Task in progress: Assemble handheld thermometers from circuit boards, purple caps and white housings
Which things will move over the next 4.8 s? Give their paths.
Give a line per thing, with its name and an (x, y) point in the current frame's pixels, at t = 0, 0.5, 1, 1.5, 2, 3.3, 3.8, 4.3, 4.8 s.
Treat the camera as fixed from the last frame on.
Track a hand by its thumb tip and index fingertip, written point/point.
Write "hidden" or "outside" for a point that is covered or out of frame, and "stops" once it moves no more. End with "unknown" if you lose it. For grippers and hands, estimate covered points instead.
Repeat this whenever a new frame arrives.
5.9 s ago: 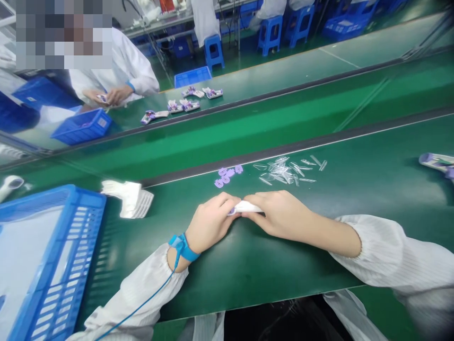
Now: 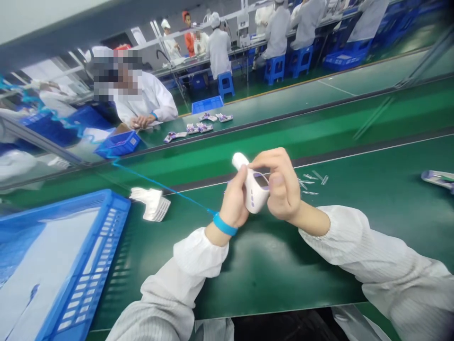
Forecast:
white and purple thermometer: (251, 185) (143, 169) stops
thermometer body with circuit board: (440, 179) (440, 179) outside (232, 197) (239, 202) (235, 204) (247, 210) (247, 212) (206, 236)
left hand: (244, 163)/(255, 168) (192, 160)/(193, 161) (226, 188)/(227, 195) (229, 193)/(249, 198) (239, 210)/(245, 205) (240, 209)/(242, 210) (243, 211)/(244, 217) (246, 213)/(249, 219) (244, 229)/(248, 224)
right hand: (275, 177)/(250, 170) (380, 172)/(381, 172) (426, 181)/outside (259, 208)/(239, 189) (250, 215)/(235, 188) (247, 206)/(246, 209) (270, 172)/(273, 177) (303, 171)/(297, 174) (218, 189)/(215, 195)

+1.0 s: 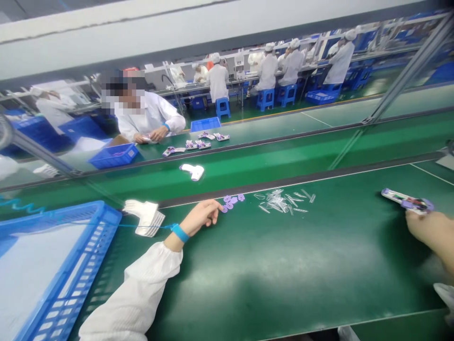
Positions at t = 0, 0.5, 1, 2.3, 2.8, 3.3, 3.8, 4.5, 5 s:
thermometer body with circuit board: (410, 202) (231, 210) (236, 213) (232, 216) (243, 223) (243, 225) (207, 247) (187, 245) (224, 216)
white housing cover: hidden hidden hidden hidden hidden hidden hidden (164, 169) (256, 206)
left hand: (222, 202)/(222, 210) (227, 207)/(244, 213) (236, 224)/(240, 220) (236, 224)/(237, 225) (239, 225)/(239, 233) (241, 228)/(244, 234) (239, 244)/(243, 239) (230, 235)/(238, 228) (224, 199)/(238, 219)
right hand: (393, 202)/(426, 225) (254, 222)/(236, 204) (246, 229)/(232, 202) (243, 221)/(242, 223) (263, 189)/(267, 193) (293, 189)/(288, 192) (214, 203)/(210, 209) (168, 175)/(162, 167) (266, 211)/(248, 184)

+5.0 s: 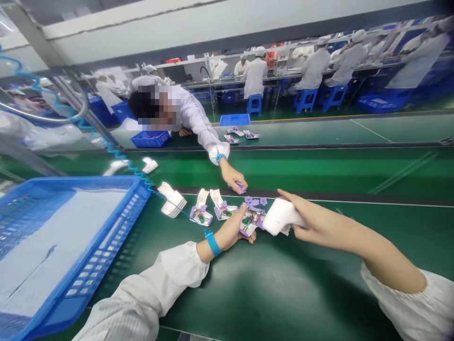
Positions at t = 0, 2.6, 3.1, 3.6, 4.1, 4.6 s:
thermometer body with circuit board: (253, 221) (288, 244) (272, 226) (277, 228) (264, 279) (233, 248)
white housing cover: (282, 216) (296, 236) (278, 220) (282, 221) (268, 280) (236, 249)
pile of purple caps: (255, 202) (255, 202) (255, 202) (255, 202) (255, 202) (250, 214)
right hand: (292, 225)/(276, 191) (309, 217)/(268, 213) (289, 194)/(257, 194) (276, 220)/(264, 204) (271, 227)/(256, 220) (233, 214)/(227, 211)

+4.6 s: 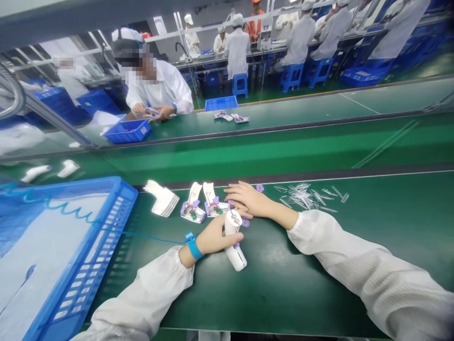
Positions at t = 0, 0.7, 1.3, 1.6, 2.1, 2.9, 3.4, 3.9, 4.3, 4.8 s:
thermometer body with circuit board: (234, 240) (209, 227) (233, 233) (257, 214) (267, 212) (264, 217) (270, 190) (268, 193) (263, 192) (271, 185)
white housing cover: (238, 240) (211, 227) (235, 231) (259, 210) (267, 208) (264, 214) (274, 185) (271, 189) (265, 189) (271, 180)
pile of purple caps: (248, 202) (240, 210) (272, 211) stops
purple cap: hidden hidden (250, 192) (296, 192) (287, 201) (279, 212) hidden hidden hidden (308, 204)
left hand: (246, 236)/(251, 218) (220, 223)/(216, 216) (246, 237)/(239, 228) (275, 223)/(265, 212) (289, 221)/(279, 211) (270, 218)/(272, 212) (264, 199)/(263, 186) (261, 195)/(265, 186) (254, 193)/(259, 188) (249, 192)/(263, 182)
right hand: (230, 204)/(224, 201) (235, 221)/(232, 209) (248, 195)/(246, 192) (291, 196)/(281, 191) (298, 202)/(282, 206) (268, 211)/(261, 211) (288, 196)/(276, 178) (269, 196)/(262, 185) (262, 192)/(256, 186) (279, 176)/(273, 197)

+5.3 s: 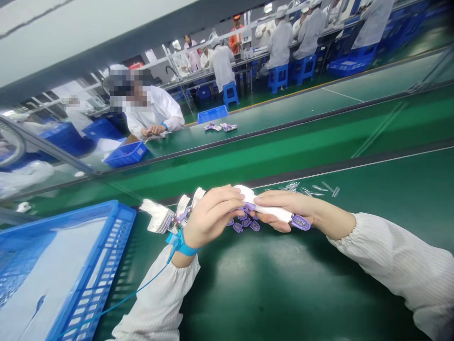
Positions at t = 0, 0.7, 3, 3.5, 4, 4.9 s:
thermometer body with circuit board: (260, 208) (249, 219) (255, 200) (239, 217) (242, 207) (237, 206)
white housing cover: (260, 204) (250, 214) (262, 195) (243, 211) (243, 200) (239, 206)
left hand: (242, 213)/(248, 204) (226, 206)/(228, 184) unknown
right hand: (251, 201)/(264, 218) (239, 205)/(251, 226) (230, 321)/(246, 266) (249, 216)/(215, 203) (275, 207)/(246, 177) (266, 190)/(258, 185)

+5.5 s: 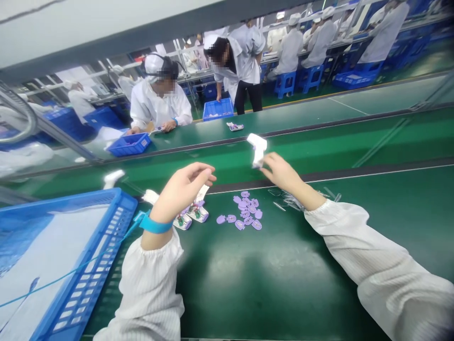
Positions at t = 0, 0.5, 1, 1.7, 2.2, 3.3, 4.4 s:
thermometer body with circuit board: (258, 149) (235, 153) stops
white housing cover: (258, 149) (235, 153) stops
purple cap: (257, 166) (229, 165) stops
thermometer body with circuit board: (199, 207) (200, 205) (238, 198) (241, 183) (244, 196) (259, 246) (251, 229)
left hand: (213, 168)/(214, 173) (208, 198)/(200, 198) (233, 199)/(237, 202) (246, 193)/(245, 183) (256, 205)/(252, 199) (255, 244)/(260, 242) (245, 225)/(252, 225)
right hand: (262, 167)/(257, 163) (251, 185)/(249, 190) (237, 194)/(236, 199) (261, 170)/(253, 167) (249, 192)/(251, 194) (256, 185)/(257, 187) (221, 167)/(228, 161)

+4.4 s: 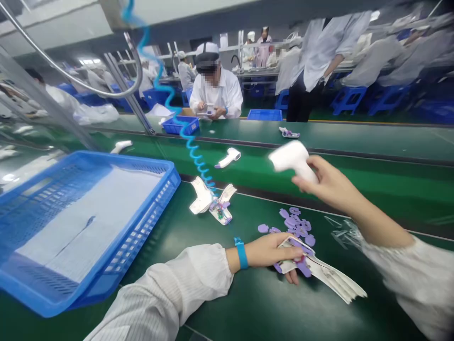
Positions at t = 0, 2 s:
thermometer body with circuit board: (316, 264) (431, 281)
white housing cover: (294, 160) outside
right hand: (291, 179)/(296, 174) outside/(393, 245)

